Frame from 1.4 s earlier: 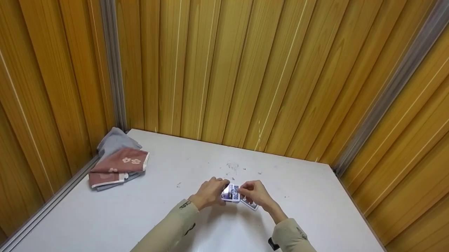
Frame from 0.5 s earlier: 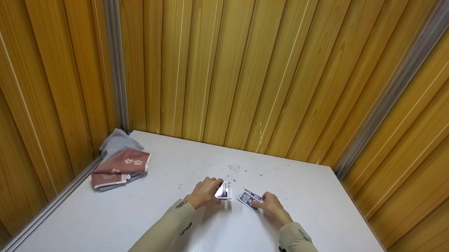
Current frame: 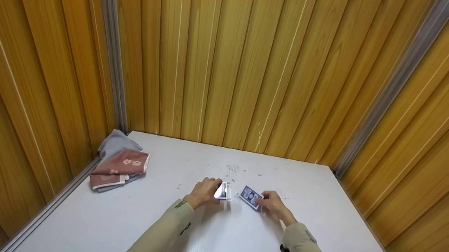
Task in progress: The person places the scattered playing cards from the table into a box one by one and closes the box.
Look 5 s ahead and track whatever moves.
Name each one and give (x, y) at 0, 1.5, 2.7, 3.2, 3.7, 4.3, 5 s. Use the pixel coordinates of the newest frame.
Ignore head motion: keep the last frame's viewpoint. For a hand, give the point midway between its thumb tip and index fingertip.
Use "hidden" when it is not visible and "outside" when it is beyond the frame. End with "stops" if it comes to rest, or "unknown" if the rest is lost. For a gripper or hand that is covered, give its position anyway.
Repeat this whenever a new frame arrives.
blue-backed playing card: (251, 197) (238, 193) (234, 191) (231, 190) (229, 191) (229, 191) hidden
right hand: (261, 203) (247, 196) (242, 193) (241, 190) (238, 192) (235, 193) (248, 192)

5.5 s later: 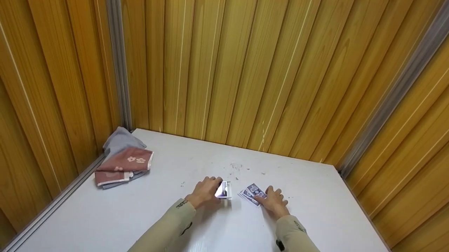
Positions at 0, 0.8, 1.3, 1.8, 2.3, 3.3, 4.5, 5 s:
blue-backed playing card: (257, 193) (265, 189) (260, 185) (245, 190) (243, 194) (237, 193) stops
right hand: (266, 197) (270, 198) (265, 189) (251, 193) (247, 195) (249, 192) (244, 191) (238, 193)

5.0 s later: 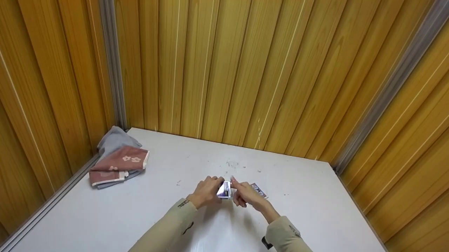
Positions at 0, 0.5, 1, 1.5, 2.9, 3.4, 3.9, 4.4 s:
blue-backed playing card: (257, 190) (254, 190) (255, 192) (246, 183) (234, 191) (232, 191) (229, 190) hidden
right hand: (234, 190) (257, 190) (265, 198) (254, 189) (245, 190) (241, 190) (237, 191) (250, 191)

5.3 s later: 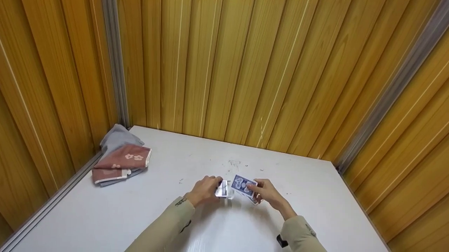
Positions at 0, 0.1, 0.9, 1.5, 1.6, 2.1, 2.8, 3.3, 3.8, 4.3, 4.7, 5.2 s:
blue-backed playing card: (244, 185) (241, 186) (237, 191) (234, 189) (234, 189) (232, 188) hidden hidden hidden hidden hidden hidden
blue-backed playing card: hidden hidden hidden hidden hidden hidden (251, 193) (252, 191) (244, 189) (242, 191) (239, 191) (234, 189)
right hand: (252, 190) (249, 191) (243, 195) (245, 190) (245, 190) (239, 187) (255, 190) (262, 199) (254, 195) (249, 193) (244, 191) (244, 191)

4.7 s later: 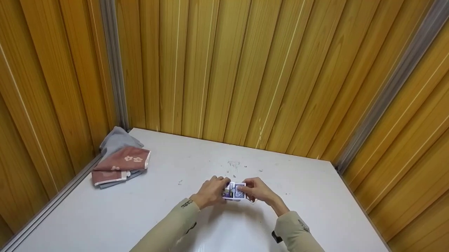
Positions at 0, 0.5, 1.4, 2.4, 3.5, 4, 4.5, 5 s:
blue-backed playing card: hidden hidden (250, 192) (237, 195) (232, 188) (230, 188) hidden hidden
right hand: (243, 191) (242, 191) (261, 196) (244, 200) (243, 190) (239, 190) (253, 190) (253, 193)

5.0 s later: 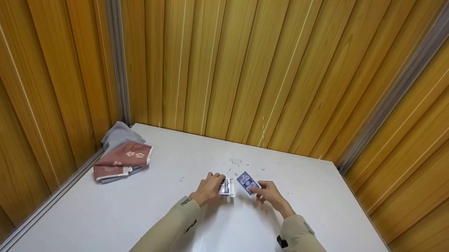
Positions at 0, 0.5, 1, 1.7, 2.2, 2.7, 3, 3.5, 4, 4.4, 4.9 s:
blue-backed playing card: (248, 183) (241, 191) (240, 190) (240, 187) (235, 183) (231, 182) hidden hidden hidden hidden hidden
right hand: (255, 192) (248, 196) (246, 194) (245, 190) (245, 185) (235, 189) (231, 191) (240, 184) (237, 184) (236, 181) (235, 181)

